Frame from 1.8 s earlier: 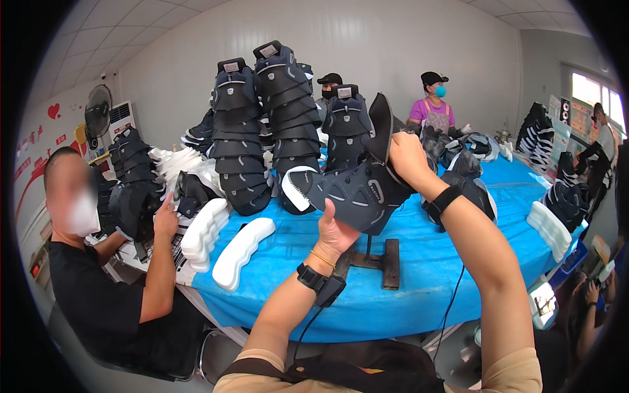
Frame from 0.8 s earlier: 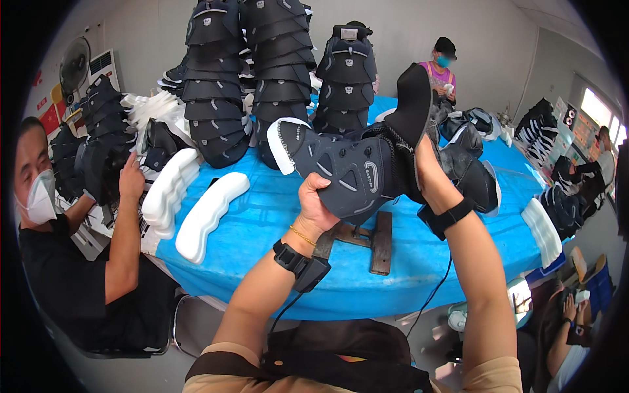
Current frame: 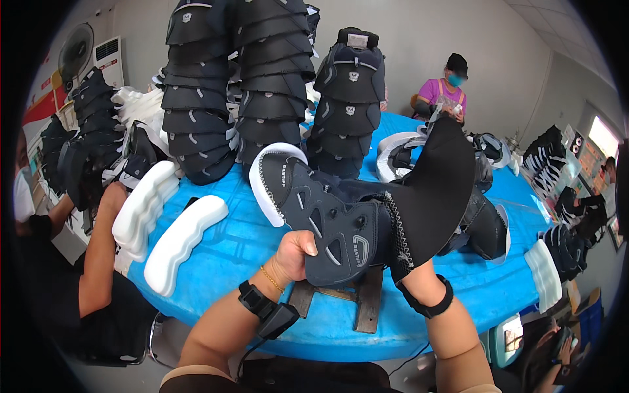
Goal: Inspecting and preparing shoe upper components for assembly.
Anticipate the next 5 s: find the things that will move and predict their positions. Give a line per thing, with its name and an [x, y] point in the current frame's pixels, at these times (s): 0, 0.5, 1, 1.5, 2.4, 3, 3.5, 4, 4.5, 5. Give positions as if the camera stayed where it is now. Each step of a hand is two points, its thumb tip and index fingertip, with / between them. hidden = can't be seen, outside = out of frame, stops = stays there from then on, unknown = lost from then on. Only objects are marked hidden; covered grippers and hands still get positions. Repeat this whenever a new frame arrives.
dark navy shoe upper with black lining: [346, 224] [354, 213] [346, 214] [345, 216] [351, 214] [354, 213] [356, 210] [342, 213] [348, 214] [341, 213]
left hand: [307, 244]/[350, 231] [309, 232]/[351, 214] [309, 234]/[347, 213] [302, 245]/[335, 217] [313, 231]/[350, 208] [313, 229]/[348, 204] [316, 224]/[352, 203] [307, 228]/[346, 206] [311, 226]/[347, 204] [308, 220]/[340, 202]
right hand: [388, 229]/[386, 198] [396, 194]/[388, 183] [394, 203]/[389, 180] [383, 215]/[380, 194] [393, 188]/[385, 179] [388, 201]/[383, 184] [392, 154]/[383, 169] [368, 178]/[363, 176] [379, 173]/[374, 179] [375, 174]/[370, 181]

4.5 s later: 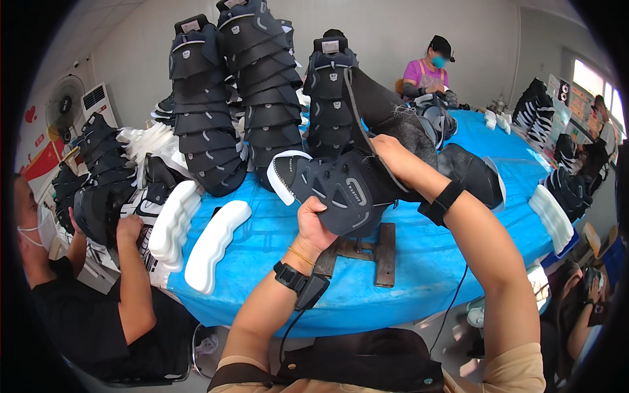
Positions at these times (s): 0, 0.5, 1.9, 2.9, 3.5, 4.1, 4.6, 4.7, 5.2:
dark navy shoe upper with black lining: [346, 190] [341, 190] [361, 184] [363, 200] [368, 196] [371, 199] [371, 195] stops
left hand: [318, 205]/[344, 182] [315, 201]/[337, 182] [309, 173]/[344, 182] [279, 207]/[335, 207] [358, 237]/[357, 211] [351, 236]/[351, 214] [357, 238]/[354, 213] stops
right hand: [363, 150]/[361, 156] [361, 152]/[360, 160] [412, 216]/[428, 174] [395, 187]/[423, 183] [409, 169]/[400, 159] [432, 103]/[419, 137] [408, 168]/[397, 165] [406, 170]/[395, 164] [393, 158]/[391, 171]

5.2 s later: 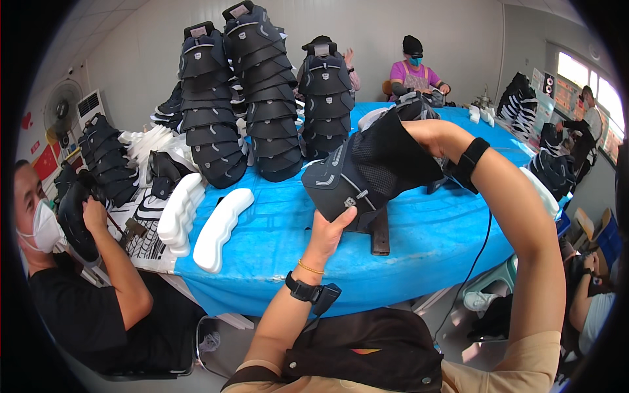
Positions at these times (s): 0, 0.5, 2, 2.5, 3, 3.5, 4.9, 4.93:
dark navy shoe upper with black lining: [360, 169] [364, 177] [366, 135] [361, 136] [348, 145] [343, 156] [348, 159] [349, 159]
left hand: [352, 210]/[349, 187] [290, 195]/[340, 176] [362, 182]/[367, 154] [355, 177]/[357, 154] [342, 184]/[355, 160] [329, 175]/[344, 160] [334, 183]/[351, 167] [334, 184]/[352, 167]
right hand: [379, 138]/[378, 150] [382, 134]/[373, 133] [391, 121]/[383, 106] [396, 112]/[389, 113] [366, 104]/[358, 102] [358, 119]/[352, 113] stops

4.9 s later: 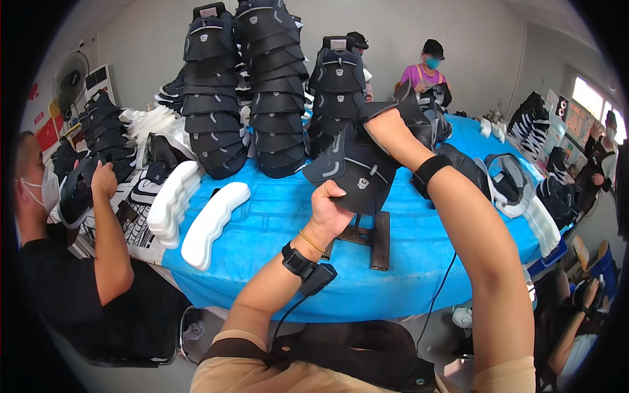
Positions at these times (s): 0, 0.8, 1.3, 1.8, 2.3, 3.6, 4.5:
dark navy shoe upper with black lining: [356, 165] [354, 172] [348, 166] [355, 162] [355, 169] [376, 174] [376, 171]
left hand: [337, 191]/[357, 175] [331, 196]/[353, 181] [328, 193]/[348, 177] [324, 180]/[346, 167] [322, 187]/[348, 167] [325, 150]/[356, 158] [341, 166]/[350, 158]
right hand: [369, 122]/[364, 115] [371, 134]/[366, 125] [369, 136]/[365, 127] [356, 108]/[353, 99] [364, 130]/[361, 122] [415, 122]/[423, 137] [400, 117]/[407, 115]

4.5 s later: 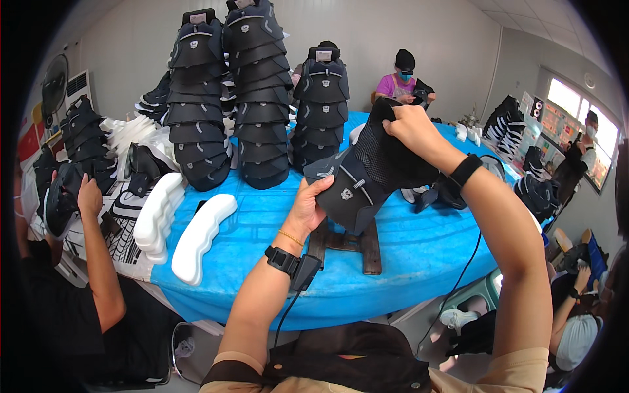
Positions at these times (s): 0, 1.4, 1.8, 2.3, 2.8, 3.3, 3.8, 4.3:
dark navy shoe upper with black lining: [362, 179] [360, 176] [347, 170] [345, 173] [354, 176] [356, 184] [353, 180] [351, 180]
left hand: [328, 175]/[335, 167] [287, 161]/[332, 170] [292, 189]/[343, 163] [299, 178]/[330, 160] [312, 188]/[340, 161] [315, 192]/[342, 168] [323, 200]/[349, 177] [320, 206]/[349, 184]
right hand: [383, 126]/[389, 124] [402, 185]/[391, 174] [375, 138]/[381, 132] [372, 116]/[364, 128] [352, 135]/[355, 130] [347, 136]/[355, 138] [356, 130]/[363, 136] [362, 137]/[368, 140]

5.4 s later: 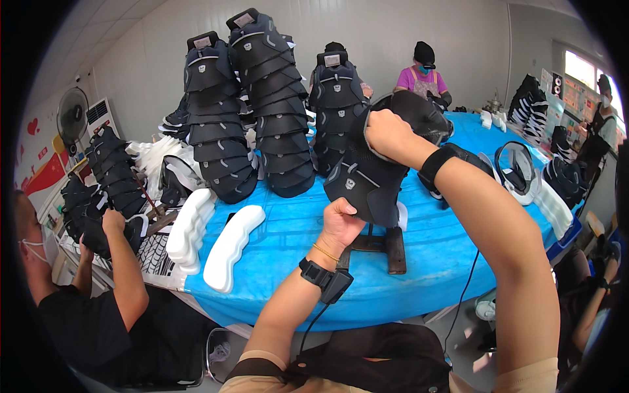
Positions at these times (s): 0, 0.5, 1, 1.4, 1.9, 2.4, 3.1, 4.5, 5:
dark navy shoe upper with black lining: [371, 179] [365, 183] [364, 179] [365, 179] [376, 187] [371, 186] [385, 180] [396, 196] [376, 184]
left hand: [349, 208]/[369, 183] [348, 202]/[366, 180] [347, 208]/[370, 185] [347, 204]/[365, 183] [339, 180]/[367, 172] [335, 180]/[368, 173] [329, 173]/[363, 180] [377, 222]/[394, 196] [335, 186]/[365, 168]
right hand: [367, 129]/[372, 132] [378, 134]/[381, 138] [375, 128]/[375, 132] [376, 128]/[380, 136] [372, 139]/[373, 136] [372, 132]/[366, 129] [425, 123]/[426, 124] [410, 120]/[411, 105] [410, 127]/[414, 118]

